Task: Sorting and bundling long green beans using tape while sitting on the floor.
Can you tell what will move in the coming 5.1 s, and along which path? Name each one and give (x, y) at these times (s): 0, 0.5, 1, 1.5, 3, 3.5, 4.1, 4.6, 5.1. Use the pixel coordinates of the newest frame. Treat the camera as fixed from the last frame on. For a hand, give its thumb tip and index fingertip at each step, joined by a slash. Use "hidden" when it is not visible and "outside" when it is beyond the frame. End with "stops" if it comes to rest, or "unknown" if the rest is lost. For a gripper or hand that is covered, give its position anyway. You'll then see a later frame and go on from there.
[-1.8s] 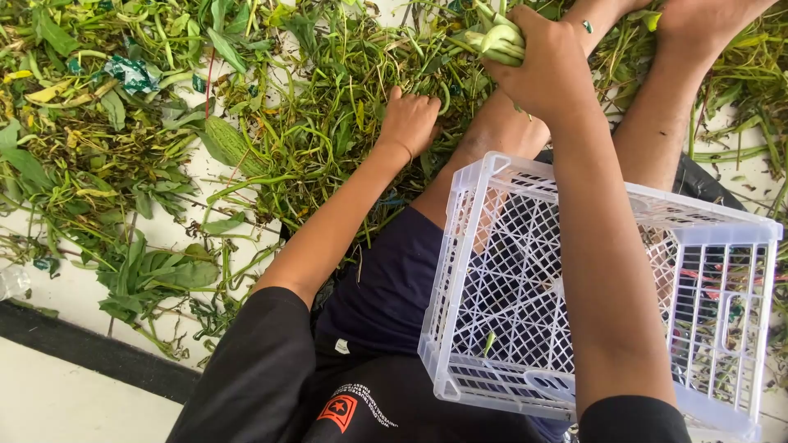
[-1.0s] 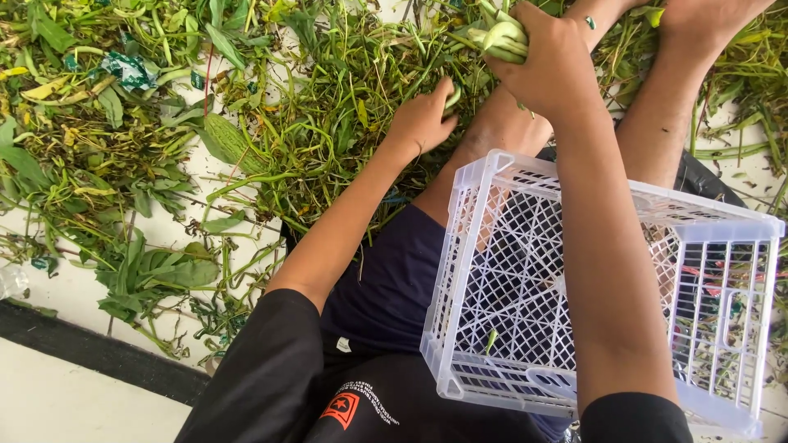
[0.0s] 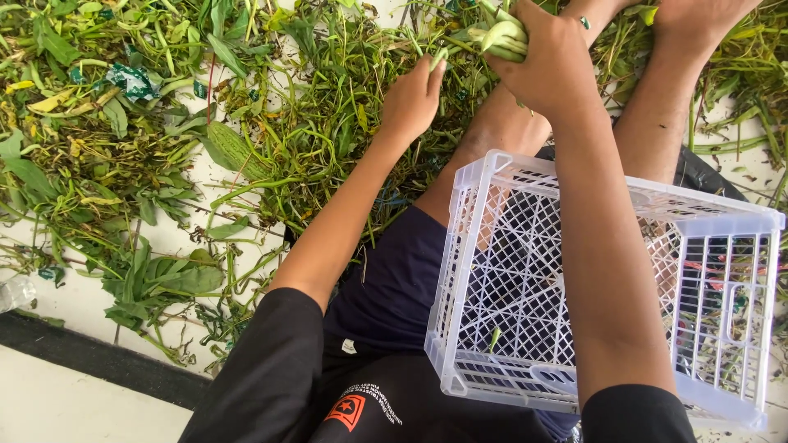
large bunch of green beans: (502, 36) (499, 40) (495, 39) (488, 42) (473, 49) (481, 44) outside outside outside
small handful of green beans: (438, 58) (443, 77) (400, 79) (393, 80) (416, 31) (349, 21) (607, 77) outside (715, 147)
left hand: (440, 66)/(436, 72) (432, 93)/(428, 79) (416, 91)/(422, 88) (412, 81)/(407, 90) (423, 38)/(414, 31) (368, 18)/(373, 24) (665, 57)/(672, 61) outside (743, 161)/(738, 134)
right hand: (496, 56)/(513, 19) (494, 61)/(511, 22) (496, 62)/(510, 25) (491, 67)/(506, 32) (476, 73)/(487, 35) (478, 71)/(489, 29) (761, 66)/outside outside outside

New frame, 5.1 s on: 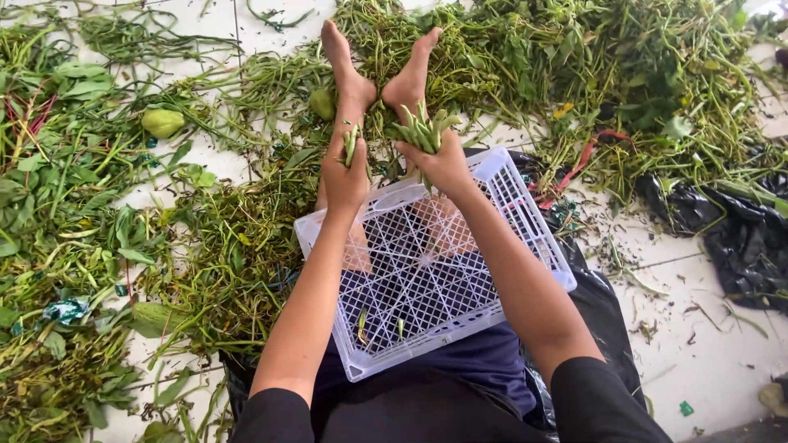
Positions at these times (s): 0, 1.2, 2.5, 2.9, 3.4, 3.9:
large bunch of green beans: (424, 133) (431, 136) (406, 152) (407, 153) (422, 144) (422, 149)
small handful of green beans: (351, 144) (374, 154) (359, 151) (357, 146) (357, 144) (359, 160)
left hand: (359, 142)/(359, 136) (385, 145)/(386, 169) (368, 145)/(388, 155) (360, 143)/(385, 147) (369, 137)/(388, 144) (395, 150)/(389, 173)
right hand: (399, 151)/(410, 148) (405, 136)/(410, 145) (383, 167)/(392, 160) (384, 166)/(394, 162) (400, 149)/(406, 148) (391, 158)/(400, 158)

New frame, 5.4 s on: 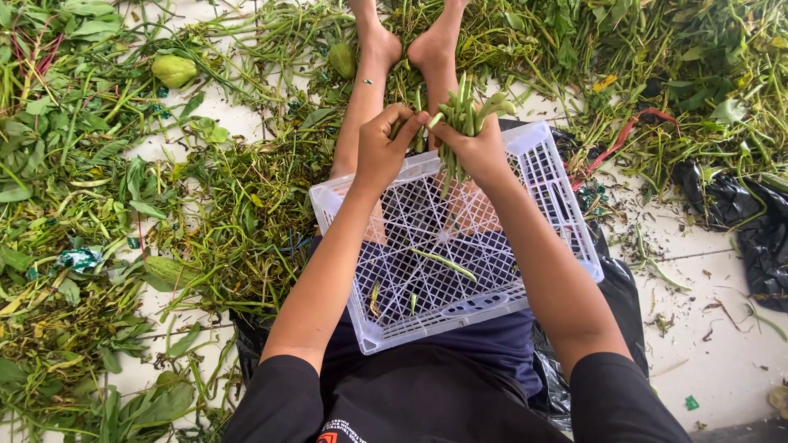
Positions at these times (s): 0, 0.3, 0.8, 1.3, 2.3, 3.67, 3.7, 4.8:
large bunch of green beans: (462, 121) (472, 119) (481, 107) (434, 141) (431, 152) (413, 162) (415, 162) (388, 193)
left hand: (422, 112)/(423, 128) (437, 122)/(434, 140) (389, 97)/(393, 123) (383, 108)/(385, 104) (365, 114)/(379, 112) (256, 241)/(237, 255) (259, 240)/(235, 257) (259, 224)/(254, 224)
right hand: (436, 127)/(446, 123) (444, 117)/(451, 120) (457, 102)/(465, 107) (407, 156)/(417, 137) (413, 166)/(422, 150) (402, 171)/(393, 154) (403, 175)/(394, 158) (368, 205)/(367, 191)

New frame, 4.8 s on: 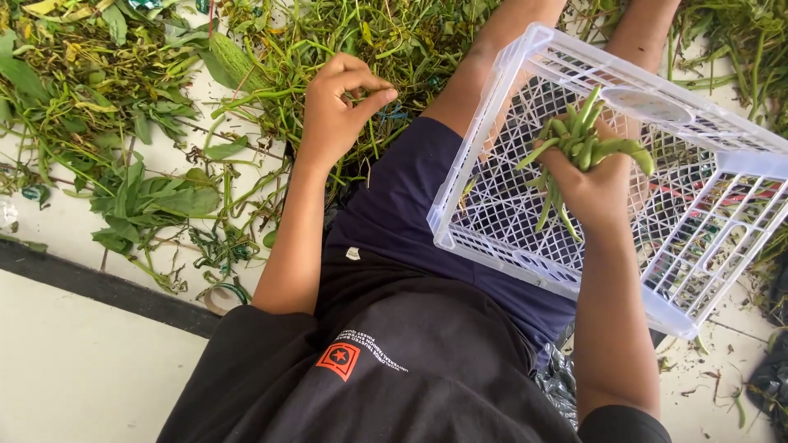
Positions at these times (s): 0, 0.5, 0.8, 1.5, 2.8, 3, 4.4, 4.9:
large bunch of green beans: (576, 148) (545, 151) (543, 153) (547, 155) (613, 134) (596, 146) (631, 144) (617, 126)
left hand: (396, 95)/(390, 92) (407, 97)/(407, 59) (393, 84)/(402, 106) (387, 91)/(377, 91) (497, 95)/(493, 66) (575, 158)/(585, 144) (598, 67)/(604, 73) (624, 129)/(582, 110)
right hand: (538, 147)/(550, 129) (518, 157)/(519, 142) (515, 161)/(516, 144) (514, 165)/(520, 143) (582, 146)/(582, 136) (567, 162)/(586, 155) (591, 155)/(594, 135) (644, 80)/(598, 98)

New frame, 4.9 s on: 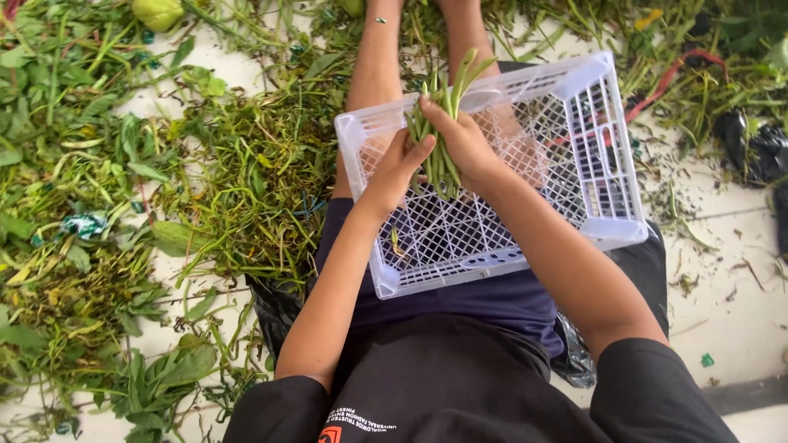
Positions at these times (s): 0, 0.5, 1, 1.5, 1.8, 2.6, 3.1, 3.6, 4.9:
large bunch of green beans: (440, 133) (409, 147) (401, 149) (418, 172) (411, 173) (361, 153) (365, 144) (382, 126) (684, 122)
left hand: (434, 135)/(424, 130) (414, 123)/(406, 127) (416, 137)/(409, 136) (449, 172)/(437, 156) (434, 163)/(427, 154) (367, 128)/(363, 132) (401, 132)/(381, 124) (416, 126)/(389, 112) (701, 144)/(682, 128)
right hand: (419, 100)/(416, 122) (406, 112)/(401, 128) (413, 133)/(406, 123) (419, 106)/(399, 109) (415, 119)/(396, 119) (405, 176)/(403, 152) (447, 124)/(419, 120) (435, 118)/(410, 131) (591, 232)/(608, 210)

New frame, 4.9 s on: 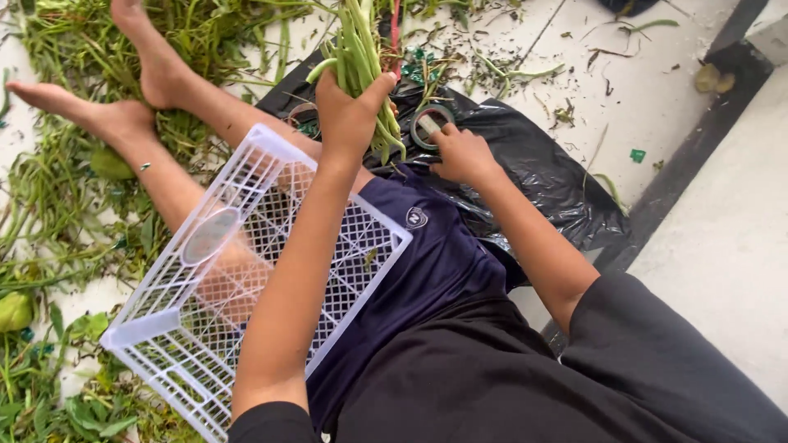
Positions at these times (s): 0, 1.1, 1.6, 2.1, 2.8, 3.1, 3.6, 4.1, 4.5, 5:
large bunch of green beans: (359, 71) (148, 114) (19, 344) (72, 336) (71, 331) (73, 340) (62, 362) (69, 346) (94, 326) (118, 313)
roll of green printed tape: (432, 127) (359, 123) (59, 298) (148, 282) (78, 286) (68, 311) (74, 333) (99, 337) (120, 325) (135, 321)
left hand: (386, 78)/(368, 73) (192, 102)/(173, 106) (58, 327)/(39, 324) (97, 329)/(99, 300) (106, 316)/(81, 307) (113, 321)/(73, 312) (103, 339)/(62, 344) (110, 335)/(77, 338) (125, 312)/(111, 308) (116, 303)/(131, 294)
right hand: (438, 169)/(436, 140) (381, 126)/(377, 121) outside/(55, 259) (108, 201)/(159, 246) (89, 273)/(64, 251) (95, 340)/(34, 320) (83, 330)/(62, 328) (79, 325)/(80, 325) (88, 319)/(92, 322) (89, 329)/(89, 334)

